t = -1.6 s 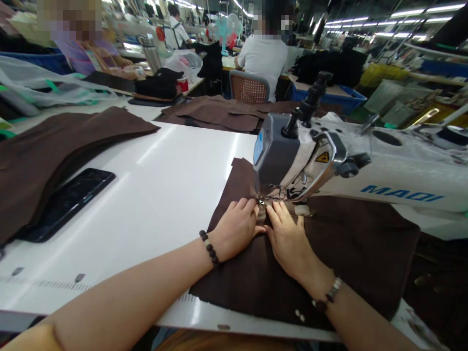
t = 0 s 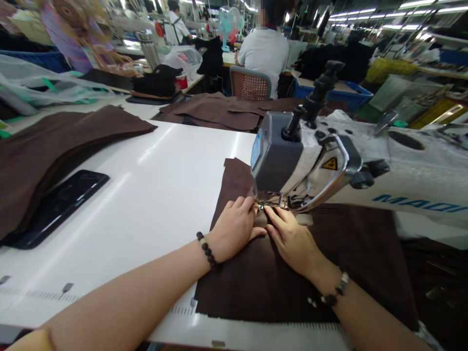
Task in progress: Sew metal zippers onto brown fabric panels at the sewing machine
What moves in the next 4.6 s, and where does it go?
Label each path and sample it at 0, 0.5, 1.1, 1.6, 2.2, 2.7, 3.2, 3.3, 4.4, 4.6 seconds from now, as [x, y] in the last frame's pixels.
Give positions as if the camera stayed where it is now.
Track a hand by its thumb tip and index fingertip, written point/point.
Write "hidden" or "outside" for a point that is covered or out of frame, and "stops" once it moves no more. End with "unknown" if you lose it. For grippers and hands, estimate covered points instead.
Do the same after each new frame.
brown fabric panel with zipper pocket: [300, 252] [299, 251] [288, 252] [256, 274] [264, 310] [254, 282] [248, 281] [247, 280] [245, 290] [240, 287]
left hand: [265, 234]/[255, 210] [265, 230]/[255, 209] [260, 229]/[257, 206] [210, 242]/[229, 216] [307, 281]/[289, 283] [302, 279]/[287, 284] [296, 278]/[282, 281] [295, 278]/[282, 282] [255, 279]/[270, 252] [253, 282]/[276, 242]
right hand: [269, 225]/[263, 212] [269, 222]/[263, 211] [342, 211]/[338, 202] [344, 243]/[366, 222] [374, 281]/[385, 269] [369, 272]/[360, 254] [368, 238]/[372, 241] [355, 234]/[359, 229] [299, 308]/[299, 286] [298, 309]/[300, 296]

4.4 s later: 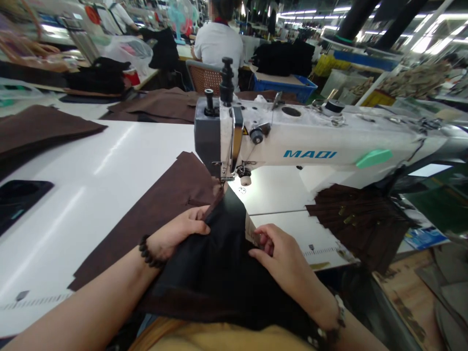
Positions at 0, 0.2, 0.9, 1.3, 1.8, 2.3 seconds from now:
left hand: [213, 235]/[227, 216] [213, 239]/[233, 208] stops
right hand: [254, 252]/[254, 237] [253, 253]/[256, 244] [257, 247]/[253, 249] [258, 239]/[258, 239] [258, 240]/[259, 237] [257, 225]/[258, 235]

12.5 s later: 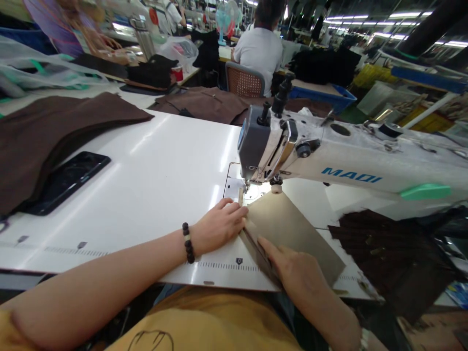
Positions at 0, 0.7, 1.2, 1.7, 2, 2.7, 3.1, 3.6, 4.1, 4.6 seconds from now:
beige pocket lining piece: [289, 237] [281, 255] [273, 237] [271, 240] [269, 241] [269, 235] [269, 235] [270, 239] [273, 235] [270, 240]
brown metal zipper: hidden hidden hidden hidden hidden hidden [361, 235] [298, 204] [250, 221] [249, 227]
left hand: [242, 224]/[244, 223] [247, 220]/[249, 206] [243, 205]/[243, 191] [240, 289]/[253, 280] [237, 309]/[249, 295] [236, 269]/[252, 261] [237, 270]/[252, 260] [241, 267]/[250, 254] [239, 272]/[240, 268] [242, 274]/[242, 268]
right hand: [279, 256]/[261, 241] [256, 244]/[248, 219] [248, 223]/[244, 201] [248, 222]/[243, 201] [247, 223]/[241, 204] [342, 275]/[325, 262] [342, 237]/[333, 234] [303, 229]/[295, 225] [262, 241]/[247, 232] [253, 212]/[248, 200]

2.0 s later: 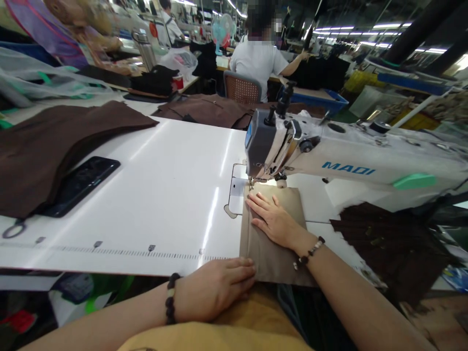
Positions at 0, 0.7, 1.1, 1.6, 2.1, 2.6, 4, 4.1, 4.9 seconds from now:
beige pocket lining piece: [276, 234] [275, 229] [276, 230] [276, 233] [279, 229] [277, 234] [288, 258] [288, 258] [285, 248]
brown metal zipper: hidden hidden [360, 226] [301, 198] [257, 217] [256, 223] [257, 254] stops
left hand: [251, 296]/[261, 284] [246, 263]/[260, 254] [247, 263]/[261, 253] [251, 259]/[258, 247] [249, 265]/[249, 261] [252, 266]/[251, 261] [254, 324]/[241, 326] [254, 324]/[241, 327] [249, 224]/[255, 217]
right hand: [254, 219]/[246, 202] [345, 261]/[329, 251] [344, 229]/[334, 228] [308, 221]/[299, 218] [269, 234]/[255, 226] [258, 209]/[253, 198] [261, 240]/[253, 223] stops

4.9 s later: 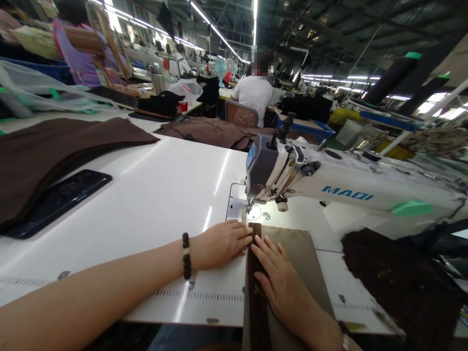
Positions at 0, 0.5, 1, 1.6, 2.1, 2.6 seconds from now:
beige pocket lining piece: [289, 283] [287, 267] [285, 266] [285, 269] stops
brown metal zipper: [257, 288] [257, 265] [256, 261] stops
left hand: [248, 252]/[254, 242] [249, 240]/[254, 224] [248, 237]/[253, 221] [257, 335]/[265, 323] [256, 336]/[258, 334] [253, 339]/[256, 336]
right hand: [261, 272]/[250, 248] [259, 249]/[250, 229] [258, 244]/[249, 224] [255, 244]/[251, 227] [255, 242]/[250, 226] [256, 242]/[250, 222]

